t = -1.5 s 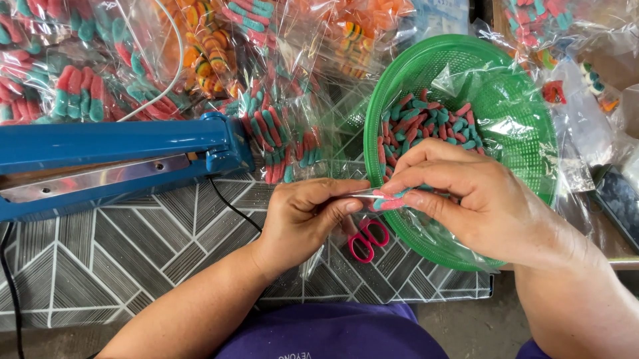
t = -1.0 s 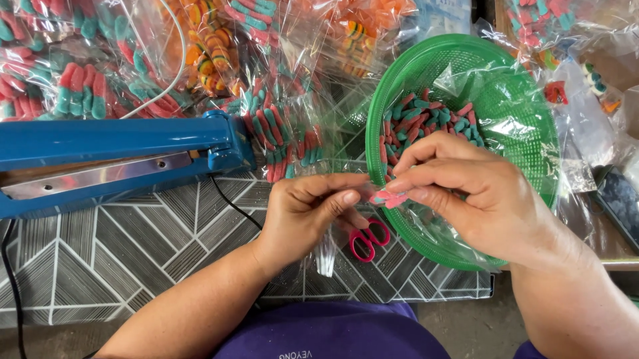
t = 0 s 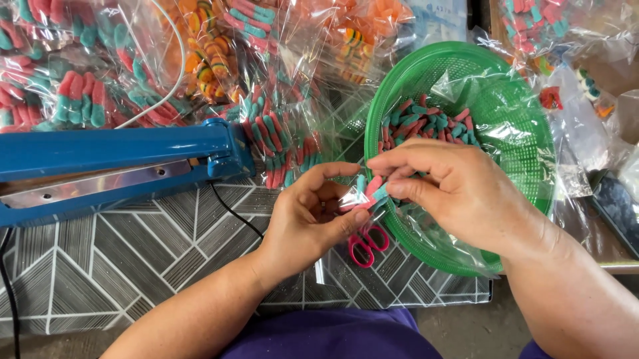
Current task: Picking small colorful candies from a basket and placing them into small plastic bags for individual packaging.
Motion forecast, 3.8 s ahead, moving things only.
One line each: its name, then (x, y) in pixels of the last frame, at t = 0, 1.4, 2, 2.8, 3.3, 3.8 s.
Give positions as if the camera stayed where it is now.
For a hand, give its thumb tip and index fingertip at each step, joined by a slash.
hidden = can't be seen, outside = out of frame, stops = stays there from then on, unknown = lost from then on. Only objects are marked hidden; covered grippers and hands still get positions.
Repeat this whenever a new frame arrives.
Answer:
small clear plastic bag: (344, 207) (347, 210) (351, 208) (346, 210) (352, 207) (358, 210)
bunch of pink and blue gummy candies: (370, 191) (359, 200) (360, 200) (351, 201) (355, 204) (361, 206)
left hand: (367, 216)/(359, 171) (361, 225)/(344, 148) (359, 214)/(337, 138) (357, 210)/(333, 137) (360, 226)/(339, 147) (370, 227)/(367, 194)
right hand: (388, 185)/(371, 168) (369, 202)/(348, 185) (383, 193)/(363, 172) (376, 198)/(350, 185) (361, 208)/(360, 190) (374, 208)/(372, 205)

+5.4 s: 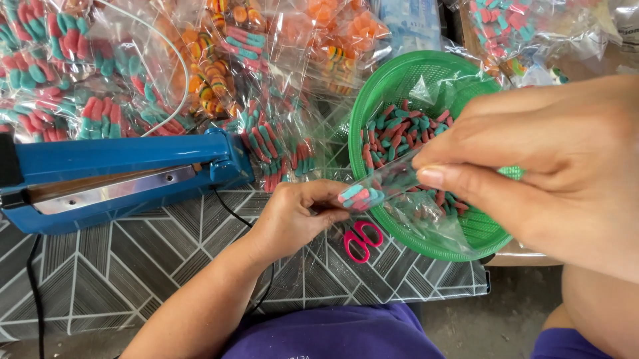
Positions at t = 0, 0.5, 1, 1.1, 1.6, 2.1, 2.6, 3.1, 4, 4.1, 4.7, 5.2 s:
small clear plastic bag: (387, 183) (341, 152) (291, 117) (279, 106) (264, 103) (251, 100) stops
bunch of pink and blue gummy candies: (360, 196) (335, 186) (307, 174) (300, 168) (274, 136) (251, 107) stops
small clear plastic bag: hidden hidden hidden hidden hidden hidden hidden (322, 241) (367, 209) (354, 203) (342, 202) (342, 203)
left hand: (349, 217)/(359, 193) (342, 224)/(335, 151) (309, 169)/(292, 142) (299, 161)/(261, 119) (264, 123)/(291, 104) (308, 202)/(292, 192) (305, 189)/(301, 168) (333, 205)/(323, 192) (362, 206)/(363, 203) (355, 195)/(356, 196) (343, 188)/(344, 189) (343, 188)/(344, 188)

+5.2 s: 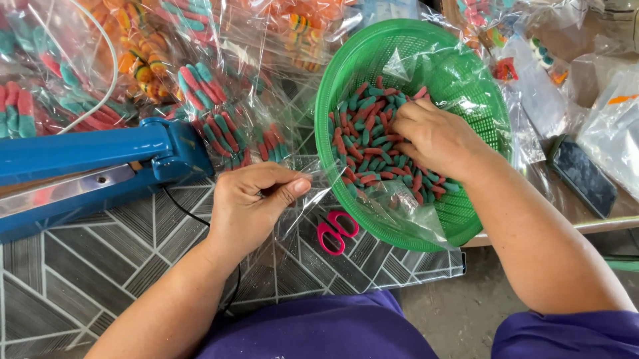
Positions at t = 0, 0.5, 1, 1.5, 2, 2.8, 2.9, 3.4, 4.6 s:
small clear plastic bag: (310, 196) (310, 200) (311, 198) (310, 194) (307, 195) (308, 209) (307, 210) (307, 212) (303, 188)
bunch of pink and blue gummy candies: hidden hidden (388, 132) (383, 142) (379, 134) (375, 154) (363, 164) (360, 186) (348, 168)
left hand: (309, 179)/(310, 179) (312, 182)/(311, 183) (310, 182)/(311, 183) (308, 178)/(308, 179) (308, 178)/(308, 180) (311, 203)/(315, 197) (311, 202)/(317, 195) (310, 201)/(318, 197) (313, 191)/(310, 177)
right hand: (401, 150)/(404, 138) (381, 129)/(383, 128) (393, 139)/(396, 133) (391, 160)/(384, 146) (382, 139)/(381, 132) (387, 162)/(381, 132) (377, 171)/(366, 144) (378, 194)/(360, 171) (353, 165)/(339, 151)

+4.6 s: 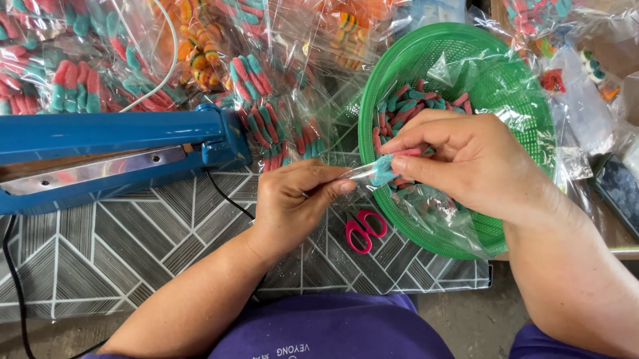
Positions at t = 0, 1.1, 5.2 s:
small clear plastic bag: (344, 182) (344, 204) (303, 79)
bunch of pink and blue gummy candies: (391, 167) (359, 187) (305, 92)
left hand: (354, 186)/(352, 172) (360, 201)/(364, 176) (278, 265)/(304, 255)
right hand: (397, 164)/(384, 149) (376, 175)/(360, 173) unknown

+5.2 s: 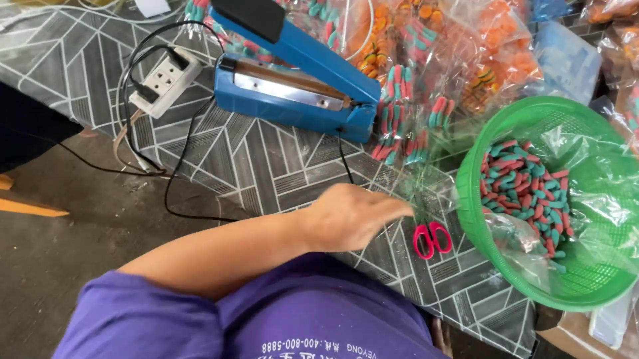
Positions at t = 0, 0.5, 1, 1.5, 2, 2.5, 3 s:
blue heat sealer: (297, 92) (297, 92) (297, 92) (297, 127) (306, 149) stops
left hand: (389, 212)/(416, 212) (271, 193)/(264, 196) (229, 67)/(219, 25) (216, 78)/(215, 48) (224, 104)/(229, 75) (223, 109)/(221, 81) (234, 102)/(222, 79)

